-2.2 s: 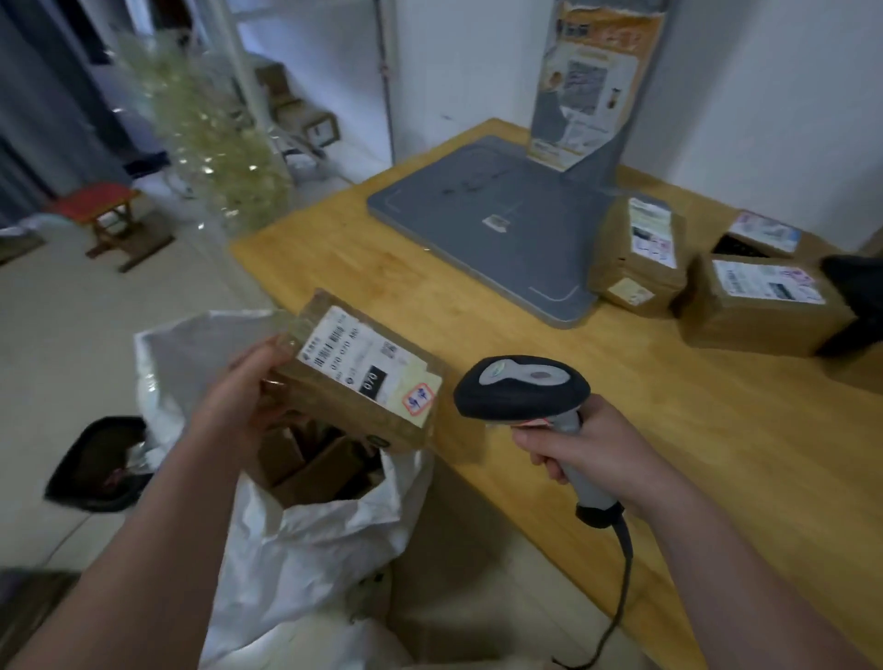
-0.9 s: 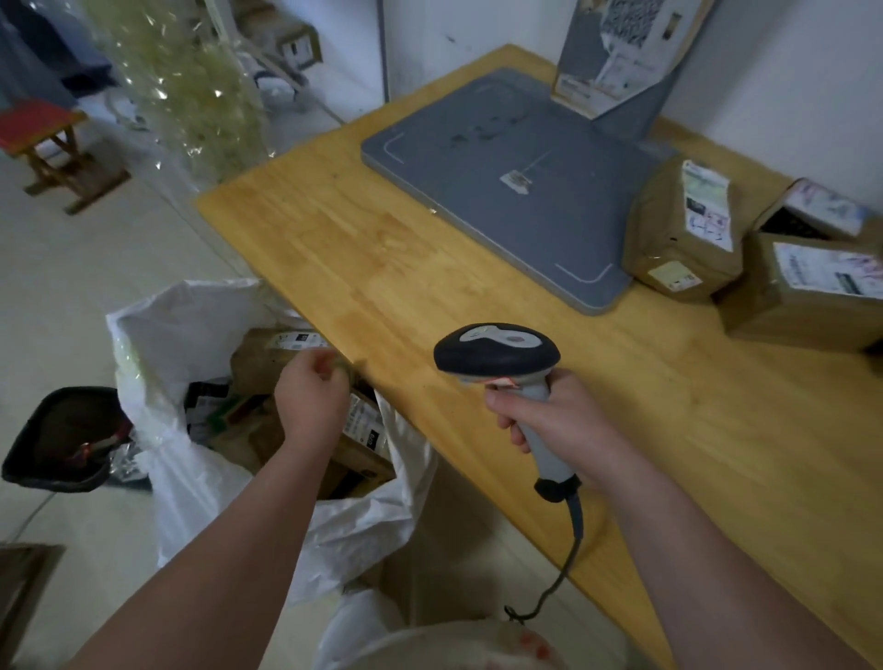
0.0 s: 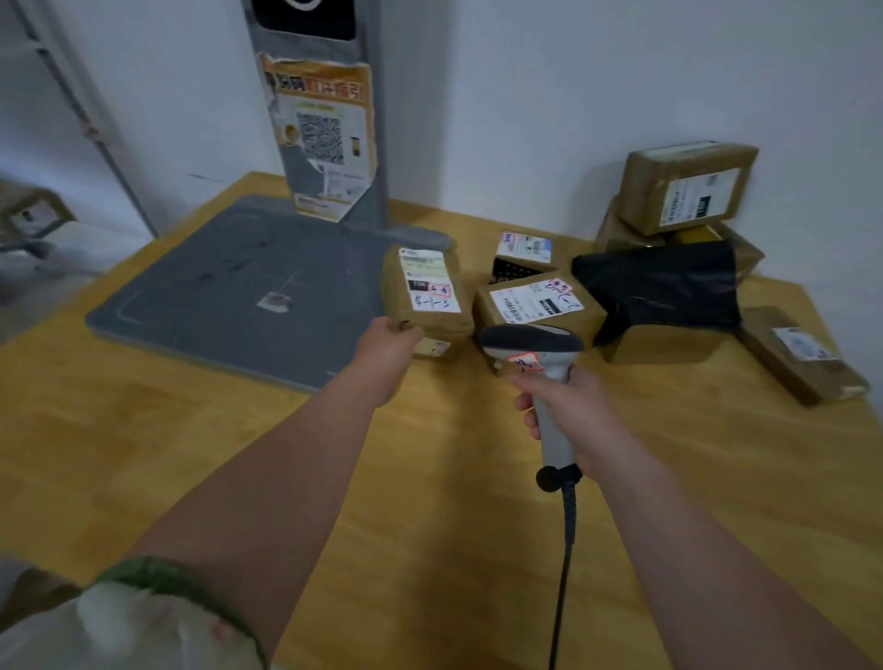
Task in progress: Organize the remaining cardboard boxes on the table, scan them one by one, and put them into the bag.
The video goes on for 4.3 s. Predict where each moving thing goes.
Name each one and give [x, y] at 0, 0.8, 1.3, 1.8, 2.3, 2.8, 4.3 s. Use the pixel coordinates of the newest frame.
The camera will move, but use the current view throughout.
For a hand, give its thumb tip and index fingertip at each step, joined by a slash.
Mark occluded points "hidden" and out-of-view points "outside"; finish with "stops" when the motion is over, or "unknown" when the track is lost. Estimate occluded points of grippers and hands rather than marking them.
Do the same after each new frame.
handheld barcode scanner: [541, 366] [530, 353] [527, 346] [545, 339] [536, 415] [502, 423] [437, 481]
cardboard box marked 4-1-3: [428, 297] [442, 323] [438, 312] [438, 351] [402, 441] [343, 464] outside
left hand: [418, 327]/[412, 327] [413, 381]/[409, 370] [444, 326]/[419, 324] [436, 386]/[419, 367] [399, 483]/[380, 443] [353, 496]/[333, 462] outside
right hand: [508, 376]/[514, 380] [501, 357]/[506, 360] [504, 347]/[510, 349] [515, 336]/[518, 337] [492, 416]/[493, 424] [471, 432]/[476, 433] outside/[24, 616]

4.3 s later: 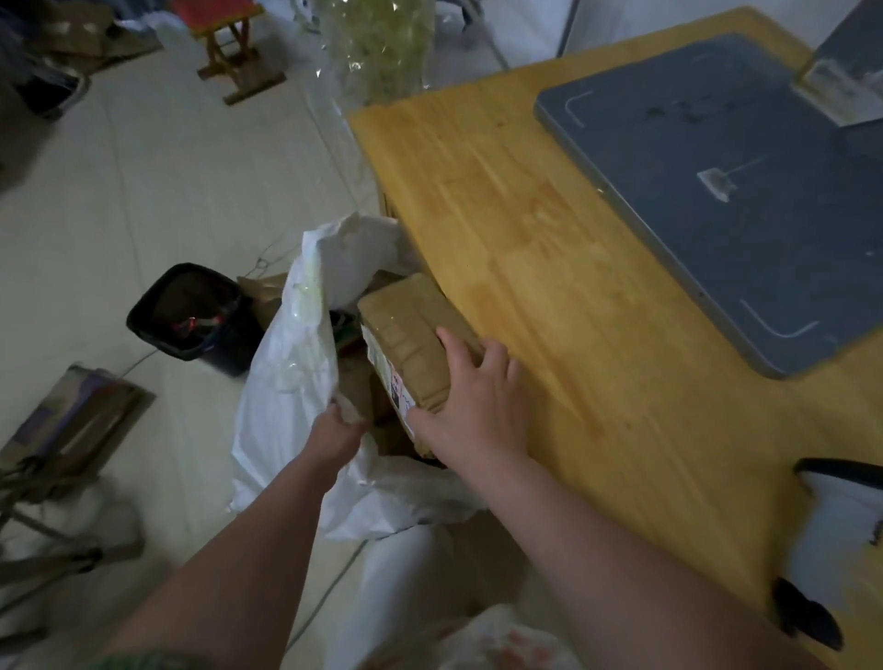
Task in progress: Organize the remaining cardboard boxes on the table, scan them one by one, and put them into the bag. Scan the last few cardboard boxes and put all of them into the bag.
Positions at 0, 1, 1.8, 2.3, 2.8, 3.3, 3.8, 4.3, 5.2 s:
cardboard box marked 4-1-3: [414, 352] [182, 383] [182, 383] [182, 383] [182, 383] [182, 383] [182, 383] [182, 383] hidden
white woven sack: [331, 401] [288, 376] [173, 403] [157, 349] [246, 379] [225, 411] [275, 431] hidden hidden
left hand: [364, 416]/[334, 394] [102, 396]/[102, 362] outside/[3, 265] outside [69, 405]/[82, 392] [81, 411]/[74, 396] [263, 404]/[270, 380] [782, 268]/[801, 265] outside
right hand: [410, 400]/[444, 317] [387, 391]/[398, 379] [244, 248]/[187, 255] [239, 81]/[143, 42] [372, 351]/[389, 351] [303, 464]/[298, 454] [432, 524]/[419, 516] [789, 366]/[776, 349] outside

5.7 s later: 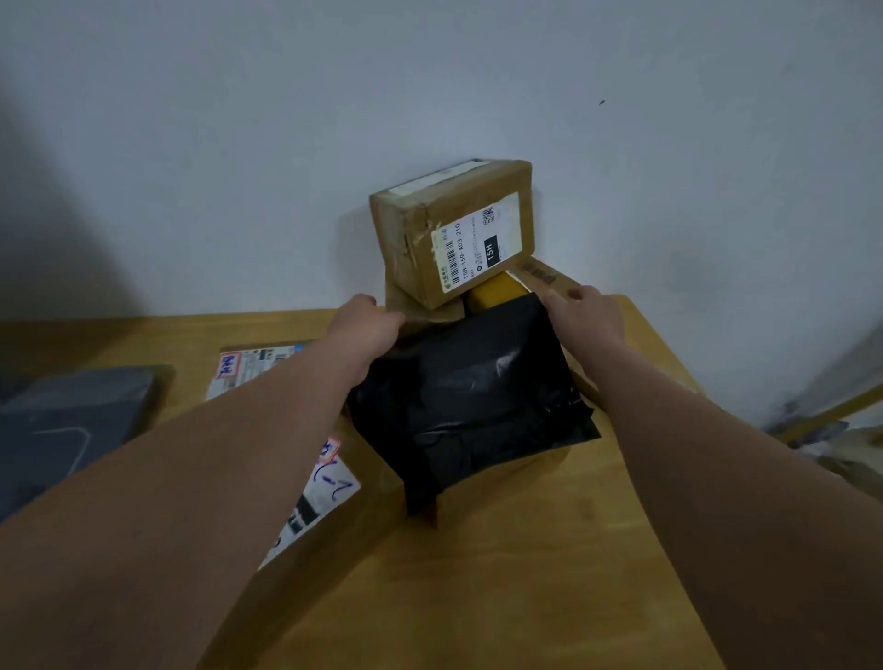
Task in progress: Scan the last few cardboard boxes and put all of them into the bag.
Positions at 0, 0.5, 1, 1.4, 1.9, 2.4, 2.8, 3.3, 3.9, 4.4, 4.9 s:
large cardboard box with 15H label: [455, 229] [453, 231] [458, 305] [451, 420] [503, 507] [507, 504] [506, 496] outside outside stops
small box with black printed sides: [251, 370] [251, 370] [251, 370] [251, 370] [251, 370] [251, 370] [251, 370] [251, 370] [272, 392] [314, 389] [267, 339]
flat cardboard box with doodles: [675, 413] [675, 413] [675, 413] [675, 413] [667, 406] [605, 362] [410, 357] [410, 357] [410, 357] [402, 361] [396, 258]
black plastic mailer: [472, 398] [472, 398] [470, 539] outside outside stops
cardboard box with yellow tape: [521, 286] [513, 291] [523, 381] [540, 543] outside stops
plain taped cardboard box: [414, 307] [425, 319] [407, 409] [377, 584] [384, 645] stops
left hand: [400, 313]/[367, 297] [412, 312]/[413, 290] [390, 404]/[396, 361] [339, 544]/[365, 494] [532, 408]/[480, 334] [543, 449]/[482, 340] [535, 437]/[480, 336] [416, 612]/[422, 544] [296, 385]/[272, 345] [321, 414]/[288, 346] [268, 349]/[217, 316]
right hand: [550, 288]/[568, 287] [521, 299]/[554, 272] [515, 400]/[554, 349] [537, 522]/[561, 459] [633, 460]/[658, 425] [629, 439]/[642, 455] [574, 349]/[546, 367] [508, 476]/[514, 538] [441, 367]/[450, 355] [413, 404]/[441, 390] [412, 309]/[436, 295]

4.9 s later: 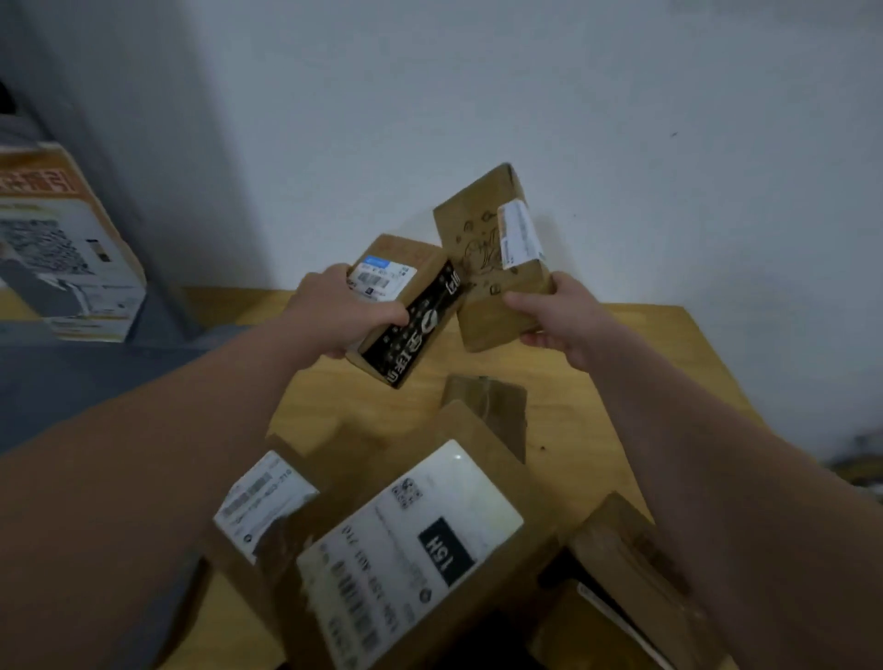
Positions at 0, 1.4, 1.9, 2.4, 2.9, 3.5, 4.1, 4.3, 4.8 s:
small box with black printed sides: [402, 307] outside outside outside outside outside outside hidden hidden
flat cardboard box with doodles: [493, 257] outside stops
left hand: [405, 312]/[368, 288] outside outside outside outside outside unknown
right hand: [503, 295]/[519, 287] outside outside outside unknown

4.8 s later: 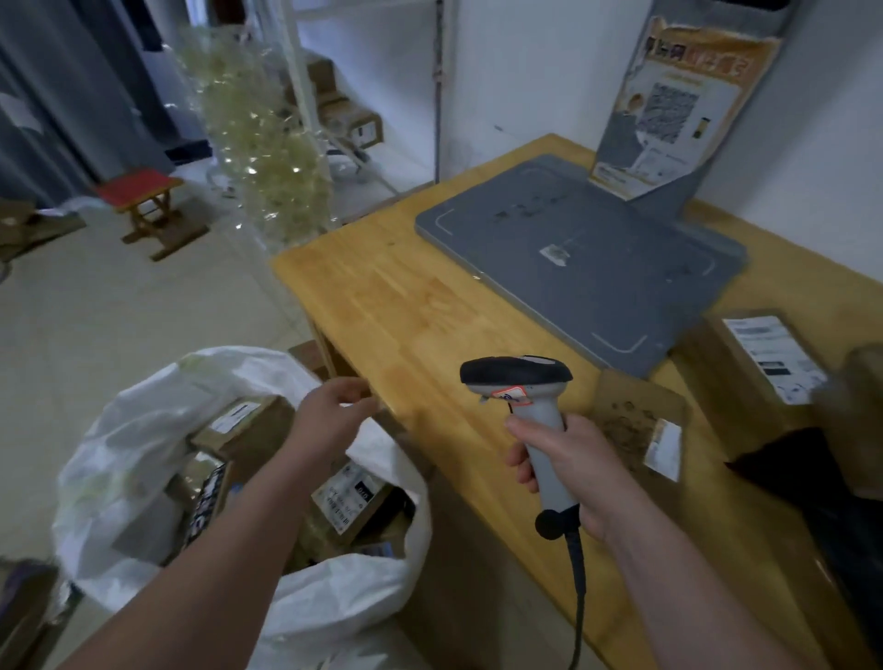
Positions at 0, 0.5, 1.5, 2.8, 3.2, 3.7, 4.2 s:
handheld barcode scanner: [528, 401] [706, 458] [798, 466] [648, 426] [474, 403] [506, 400] outside
flat cardboard box with doodles: [642, 435] [643, 445] [630, 398] [490, 374] [258, 426] [325, 505] hidden
left hand: [377, 400]/[371, 384] [598, 454]/[582, 430] [569, 421]/[568, 399] [443, 387]/[435, 371] [206, 410]/[205, 405] [323, 407]/[311, 388] [716, 380]/[707, 345]
right hand: [502, 421]/[506, 436] [669, 464]/[673, 467] [747, 475]/[742, 492] [612, 440]/[618, 454] [452, 430]/[455, 425] [482, 427]/[485, 416] [834, 427]/[828, 429]

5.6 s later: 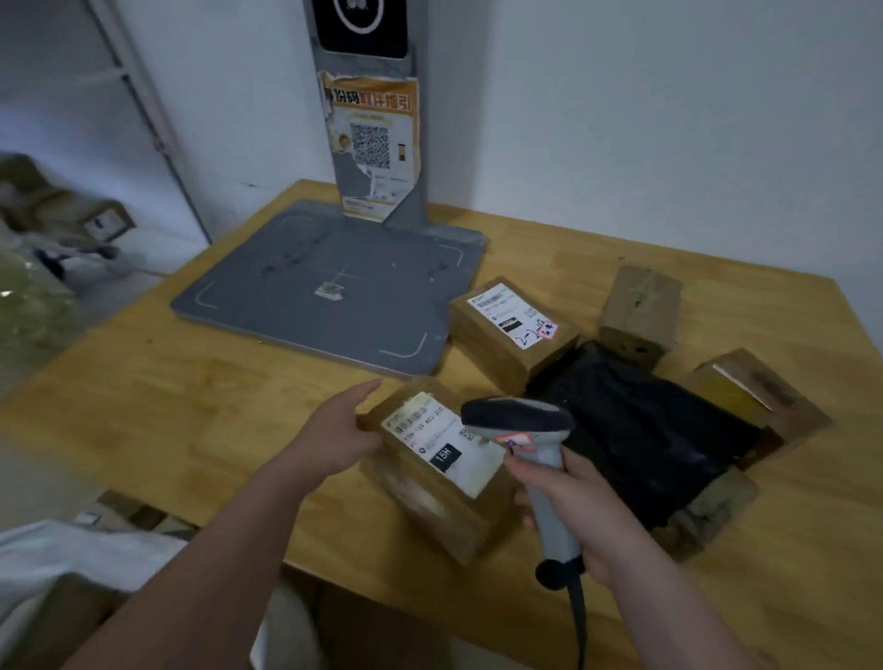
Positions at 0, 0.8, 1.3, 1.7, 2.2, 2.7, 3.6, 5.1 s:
handheld barcode scanner: [531, 445] [527, 455] [544, 452] [506, 439] [502, 431] [513, 428] [405, 414] [162, 603]
large cardboard box with 15H label: [444, 463] [428, 454] [449, 496] [448, 501] [451, 496] [450, 496] [282, 475] outside
left hand: [381, 438]/[384, 375] [378, 409]/[381, 383] [418, 491]/[385, 423] [416, 507]/[381, 424] [417, 507]/[385, 425] [416, 505]/[384, 421] [198, 462]/[207, 448] outside
right hand: [501, 458]/[501, 444] [498, 467]/[504, 450] [513, 466]/[516, 453] [480, 465]/[497, 483] [478, 459]/[501, 468] [489, 458]/[515, 472] [370, 427]/[383, 431] [124, 633]/[158, 616]

